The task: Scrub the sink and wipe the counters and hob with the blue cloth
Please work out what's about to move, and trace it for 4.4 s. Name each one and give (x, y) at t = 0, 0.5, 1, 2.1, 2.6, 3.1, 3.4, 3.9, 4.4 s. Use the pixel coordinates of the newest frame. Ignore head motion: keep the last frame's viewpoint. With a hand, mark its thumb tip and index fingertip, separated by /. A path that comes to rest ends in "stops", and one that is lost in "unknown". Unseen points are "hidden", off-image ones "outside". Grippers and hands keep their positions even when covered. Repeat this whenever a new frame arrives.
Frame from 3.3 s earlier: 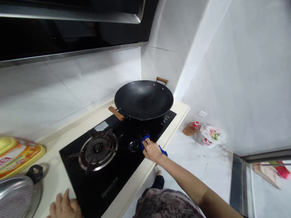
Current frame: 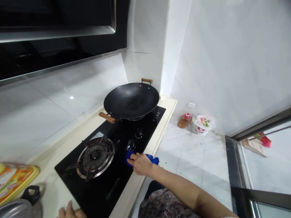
blue cloth: (133, 158) (143, 146) (135, 156) (127, 158) (128, 169) (130, 158) (124, 149) (129, 171) (143, 145)
right hand: (133, 167)/(130, 161) (143, 154)/(140, 146) (134, 169)/(132, 157) (129, 171)/(125, 159) (132, 180)/(127, 166) (131, 166)/(128, 155) (123, 155)/(122, 145) (134, 180)/(128, 170) (141, 151)/(140, 143)

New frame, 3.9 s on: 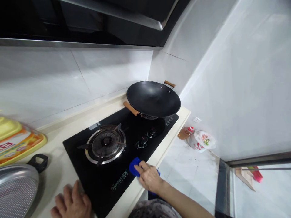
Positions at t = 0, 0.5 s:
blue cloth: (136, 167) (153, 145)
right hand: (141, 177)/(135, 165) (151, 150)/(150, 142)

